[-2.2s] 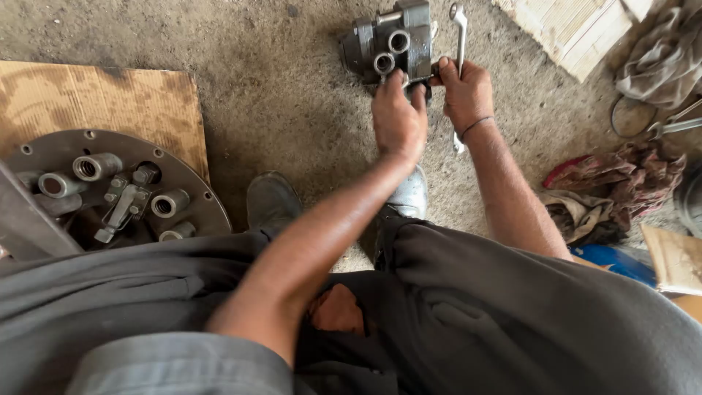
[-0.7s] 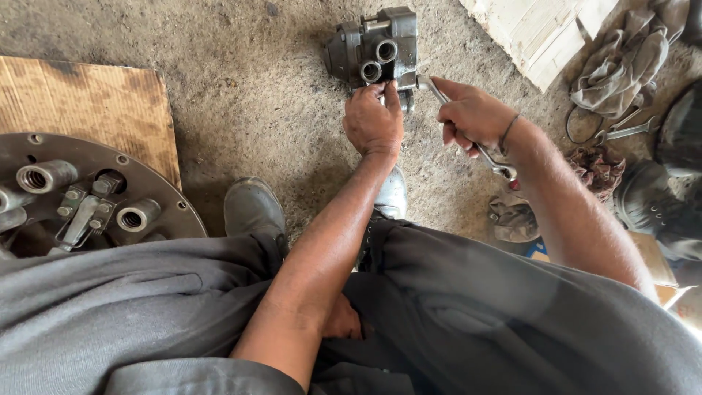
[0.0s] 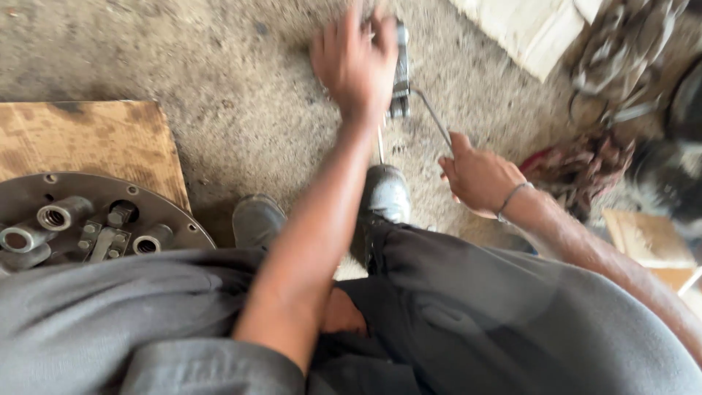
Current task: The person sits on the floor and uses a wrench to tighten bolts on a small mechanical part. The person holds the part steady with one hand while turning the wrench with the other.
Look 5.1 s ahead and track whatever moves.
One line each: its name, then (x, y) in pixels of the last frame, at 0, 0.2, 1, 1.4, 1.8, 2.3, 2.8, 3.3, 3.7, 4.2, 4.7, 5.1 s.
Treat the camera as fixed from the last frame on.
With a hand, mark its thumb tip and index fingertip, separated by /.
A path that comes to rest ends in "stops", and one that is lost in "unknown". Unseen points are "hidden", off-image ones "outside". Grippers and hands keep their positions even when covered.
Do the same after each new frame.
long silver offset ring wrench: (451, 146) (452, 140) (418, 168) (406, 150) (411, 121) (447, 140) (451, 136) (435, 140) (438, 131) (432, 148) (417, 152) (412, 142)
grey metal pump housing with ports: (382, 66) (386, 63) (402, 53) (401, 57) (394, 60) (388, 53) (387, 51) (387, 76) (383, 65) (394, 67) (395, 60) (401, 66)
left hand: (388, 6)/(365, 15) (424, 23)/(400, 9) (395, 62)/(388, 53) (392, 53)/(382, 52) (406, 33)/(388, 33) (409, 34)/(393, 30) (415, 27)/(401, 27) (375, 110)/(408, 57) (373, 78)/(376, 68) (372, 110)/(398, 80) (374, 106)/(396, 79) (368, 102)/(394, 69)
right hand: (442, 159)/(455, 137) (438, 143)/(450, 155) (413, 176)/(421, 153) (396, 156)/(410, 128) (411, 107)/(418, 76) (440, 99)/(437, 80) (422, 85)/(413, 83) (432, 147)/(437, 117) (436, 148)/(445, 123) (434, 160)/(436, 159) (404, 163)/(419, 132) (405, 139)/(419, 107)

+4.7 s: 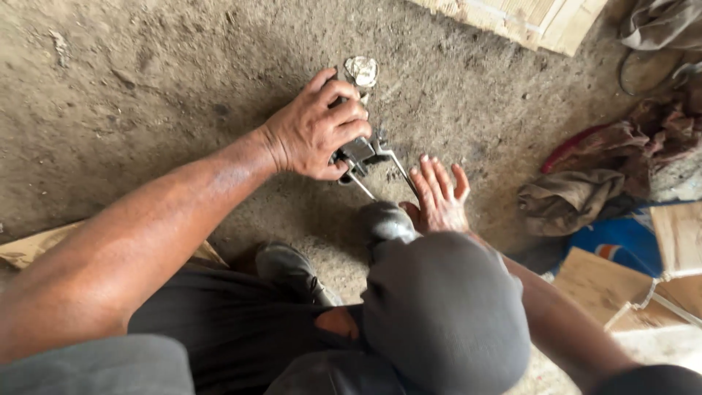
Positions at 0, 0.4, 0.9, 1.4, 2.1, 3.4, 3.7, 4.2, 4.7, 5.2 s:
long silver offset ring wrench: (414, 189) (409, 174) (441, 187) (439, 200) (409, 208) (461, 200) (456, 208) (451, 200) (426, 186) (440, 181)
grey metal pump housing with ports: (346, 132) (343, 133) (349, 118) (351, 122) (341, 146) (371, 132) (373, 134) (374, 140) (362, 135) (374, 149)
left hand: (346, 164)/(364, 131) (342, 155)/(362, 117) (345, 146)/(373, 99) (352, 144)/(381, 103) (343, 169)/(363, 134) (369, 157)/(396, 112) (374, 160)/(398, 116) (372, 166)/(390, 131) (366, 176)/(385, 139) (370, 171)/(389, 134)
right hand: (401, 200)/(413, 167) (402, 168)/(409, 137) (425, 172)/(426, 127) (407, 172)/(402, 126) (407, 222)/(411, 209) (430, 173)/(416, 130) (421, 178)/(420, 135) (448, 217)/(466, 220) (415, 186)/(427, 154) (436, 144)/(441, 126)

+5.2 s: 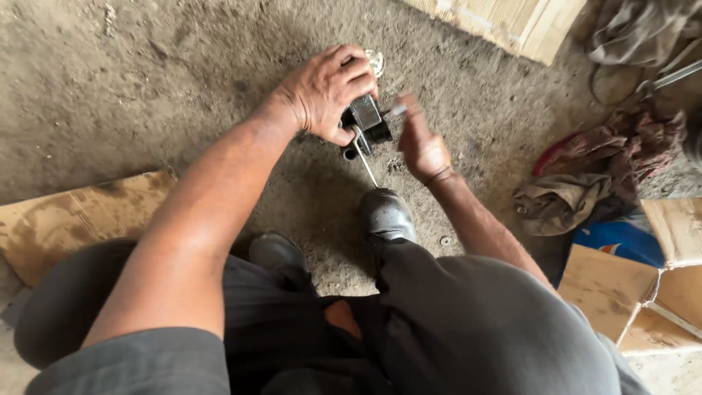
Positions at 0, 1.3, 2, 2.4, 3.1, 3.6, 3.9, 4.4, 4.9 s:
long silver offset ring wrench: (417, 151) (413, 172) (397, 160) (453, 160) (434, 168) (423, 181) (413, 168) (436, 162) (456, 170)
grey metal pump housing with ports: (353, 105) (347, 102) (344, 119) (363, 103) (362, 111) (359, 114) (361, 119) (365, 120) (372, 120)
left hand: (350, 130)/(367, 89) (345, 127)/(363, 92) (347, 134)/(362, 98) (355, 130)/(378, 85) (359, 136)/(378, 94) (356, 148)/(374, 112) (356, 149)/(374, 113) (363, 141)/(382, 101) (371, 142)/(392, 100)
right hand: (411, 110)/(415, 99) (406, 176)/(417, 183) (395, 160)/(396, 128) (439, 134)/(447, 85) (430, 186)/(439, 147) (426, 198)/(425, 174) (400, 174)/(410, 148) (425, 131)/(430, 99) (418, 151)/(407, 121)

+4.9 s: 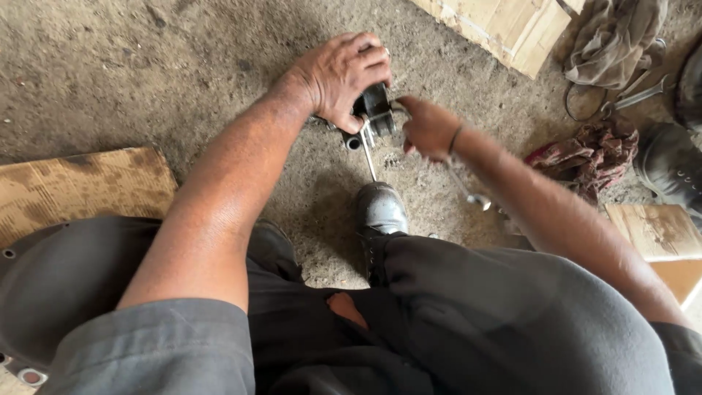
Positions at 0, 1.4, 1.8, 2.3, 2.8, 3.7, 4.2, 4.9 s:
long silver offset ring wrench: (441, 154) (397, 157) (438, 167) (430, 175) (425, 178) (398, 164) (440, 178) (433, 185)
grey metal pump housing with ports: (361, 97) (357, 109) (357, 110) (359, 110) (357, 110) (361, 120) (367, 119) (365, 129)
left hand: (357, 120)/(383, 78) (349, 134)/(371, 99) (351, 132)/(375, 87) (358, 133)/(382, 91) (351, 136)/(374, 100) (356, 147)/(378, 110) (365, 141)/(391, 98) (364, 149)/(386, 114)
right hand: (406, 131)/(395, 102) (389, 153)/(392, 122) (423, 122)/(424, 106) (402, 129)/(398, 119) (419, 181)/(430, 188) (391, 156)/(394, 126) (410, 136)/(403, 133) (431, 193)/(442, 185)

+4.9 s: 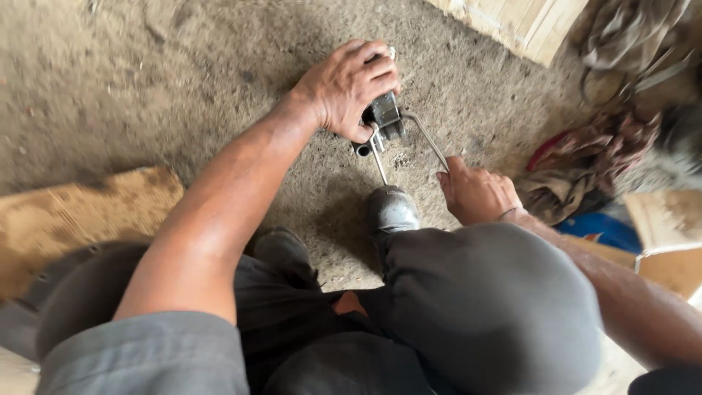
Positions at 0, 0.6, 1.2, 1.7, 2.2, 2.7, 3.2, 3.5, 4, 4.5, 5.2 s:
long silver offset ring wrench: (444, 165) (426, 164) (413, 189) (410, 185) (410, 171) (437, 161) (439, 188) (438, 187) (419, 201) (404, 187) (451, 182)
grey metal pump housing with ports: (369, 104) (360, 101) (357, 126) (350, 122) (361, 120) (360, 119) (364, 119) (363, 120) (357, 132) (355, 138) (366, 124)
left hand: (367, 127)/(391, 86) (378, 135)/(405, 94) (347, 154)/(377, 104) (348, 151)/(366, 112) (358, 153)/(378, 113) (355, 138)/(378, 90) (360, 145)/(385, 96) (360, 147)/(383, 100) (351, 161)/(371, 124) (354, 165)/(373, 127) (359, 147)/(383, 99)
right hand: (442, 173)/(454, 164) (431, 175)/(430, 154) (417, 197)/(422, 192) (410, 197)/(412, 180) (398, 178)/(408, 151) (436, 129)/(445, 96) (408, 150)/(398, 124) (425, 200)/(435, 175) (419, 215)/(423, 208) (394, 192)/(399, 166) (427, 146)/(424, 117)

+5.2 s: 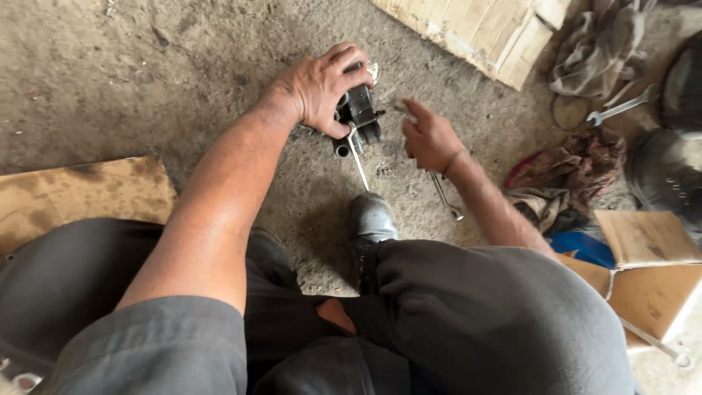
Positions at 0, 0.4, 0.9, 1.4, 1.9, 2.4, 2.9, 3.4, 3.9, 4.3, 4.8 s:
long silver offset ring wrench: (430, 162) (420, 175) (411, 174) (382, 169) (400, 155) (419, 177) (409, 181) (387, 186) (388, 172) (415, 182) (415, 186)
grey metal pump housing with ports: (348, 103) (350, 109) (350, 111) (341, 103) (349, 112) (351, 114) (348, 124) (338, 125) (343, 124) (344, 123) (348, 127)
left hand: (341, 127)/(364, 78) (347, 132)/(369, 86) (345, 134)/(364, 95) (339, 134)/(358, 96) (343, 131)/(367, 90) (343, 136)/(367, 93) (342, 144)/(363, 105) (333, 153)/(350, 118) (333, 145)/(354, 106) (336, 143)/(360, 101) (344, 145)/(366, 106)
right hand: (406, 124)/(402, 100) (388, 129)/(386, 113) (406, 186)/(417, 186) (378, 177)/(382, 154) (393, 140)/(394, 111) (389, 139)/(385, 122) (408, 192)/(418, 196) (381, 188)/(385, 170) (379, 166)/(383, 134) (399, 164)/(391, 127) (393, 158)/(389, 128)

